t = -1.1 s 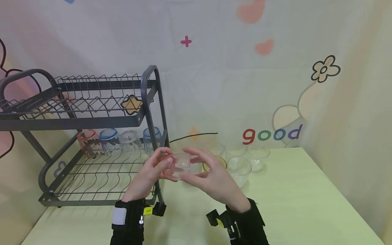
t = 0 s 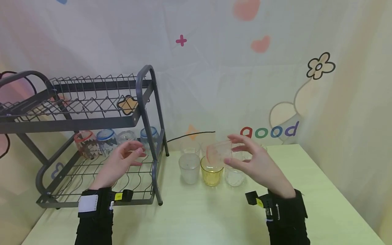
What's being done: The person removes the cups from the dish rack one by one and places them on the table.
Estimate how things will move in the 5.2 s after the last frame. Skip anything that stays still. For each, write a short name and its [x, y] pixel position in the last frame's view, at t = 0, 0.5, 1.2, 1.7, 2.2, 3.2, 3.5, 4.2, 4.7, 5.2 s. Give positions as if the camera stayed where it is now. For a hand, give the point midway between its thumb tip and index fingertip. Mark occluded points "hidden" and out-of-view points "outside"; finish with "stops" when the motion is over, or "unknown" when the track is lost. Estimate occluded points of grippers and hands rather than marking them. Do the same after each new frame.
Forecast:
pink translucent cup: [220, 152] [256, 148] [265, 152] [262, 166] [258, 170] stops
blue translucent cup: [150, 139] [150, 139] [150, 139] [150, 139] [151, 139] [147, 142] [144, 142] [131, 156] [132, 161] [136, 167]
left hand: [150, 146] [144, 137] [152, 126] [161, 130] [160, 133] [153, 132] [152, 134] [133, 145] [129, 151] [134, 155]
right hand: [227, 147] [260, 140] [261, 145] [256, 159] [250, 162] [249, 163] [252, 158] [245, 151] [227, 155] [199, 163]

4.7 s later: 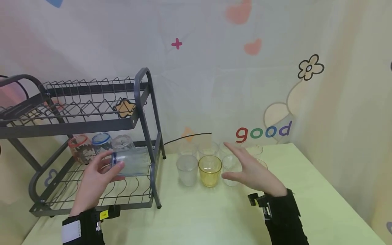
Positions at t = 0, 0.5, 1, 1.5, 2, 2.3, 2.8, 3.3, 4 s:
blue translucent cup: [131, 163] [136, 169] [164, 170] [176, 166] [188, 170] [189, 170] [191, 170] [191, 181] [186, 188]
left hand: [127, 154] [131, 158] [159, 158] [170, 159] [181, 167] [180, 166] [171, 163] [159, 157] [141, 145]
right hand: [224, 155] [198, 163] [187, 166] [187, 159] [193, 162] [192, 163] [193, 164] [189, 173] [184, 181]

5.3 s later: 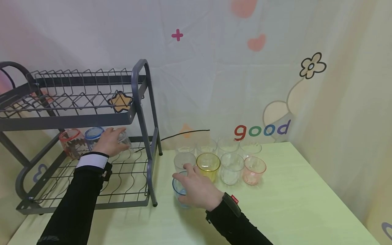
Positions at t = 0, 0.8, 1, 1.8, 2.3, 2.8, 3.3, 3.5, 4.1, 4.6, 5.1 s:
clear faceted cup: [120, 141] [120, 142] [120, 146] [118, 143] [123, 150] [126, 158] [125, 163] [128, 162] [157, 169] [176, 171] [188, 169]
left hand: [135, 136] [133, 138] [133, 139] [125, 134] [122, 138] [125, 147] [122, 151] [124, 150] [150, 156] [170, 160] [176, 164]
right hand: [180, 183] [179, 180] [183, 174] [196, 166] [201, 165] [197, 165] [193, 166] [190, 167] [180, 170] [185, 163] [191, 162]

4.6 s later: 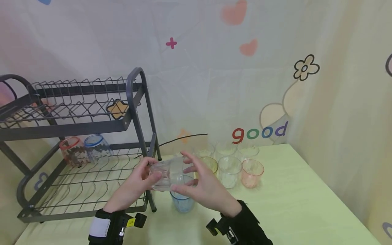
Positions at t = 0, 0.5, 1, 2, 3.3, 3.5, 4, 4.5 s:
clear faceted cup: [171, 174] [182, 172] [193, 162] [219, 176] [206, 191] [207, 191] [206, 194] [209, 198]
left hand: [167, 165] [173, 168] [161, 165] [125, 158] [115, 138] [115, 140] stops
right hand: [180, 166] [186, 165] [203, 156] [217, 173] [204, 190] [204, 189] [202, 187] [204, 172]

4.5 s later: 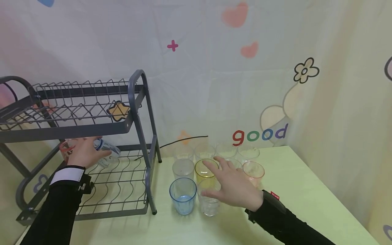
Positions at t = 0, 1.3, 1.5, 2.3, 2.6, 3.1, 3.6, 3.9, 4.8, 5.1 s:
blue translucent cup: [106, 152] [105, 169] [107, 172] [139, 176] [159, 173] [165, 167] [175, 162] [182, 163] [224, 162] [240, 165]
left hand: [114, 143] [103, 158] [105, 160] [136, 159] [155, 157] [159, 152] [168, 152] [174, 152] [174, 156] [170, 158]
right hand: [205, 174] [215, 144] [210, 146] [196, 153] [188, 158] [180, 165] [184, 160] [190, 160] [226, 158] [239, 160]

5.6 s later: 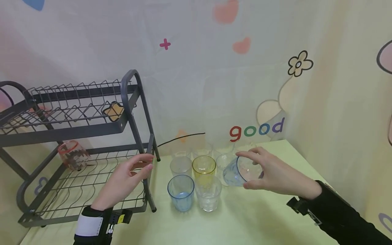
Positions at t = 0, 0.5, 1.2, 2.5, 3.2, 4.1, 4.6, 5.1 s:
blue translucent cup: [241, 171] [238, 181] [234, 189] stops
pink translucent cup: [73, 155] [73, 155] [73, 155] [76, 155] [76, 155] [77, 157] [82, 156] [92, 154]
left hand: [160, 159] [142, 157] [116, 156] [90, 145] [88, 148] [89, 149] [90, 144] [95, 143]
right hand: [240, 167] [235, 177] [230, 182] [228, 183] [228, 183] [230, 174] [229, 162] [222, 156]

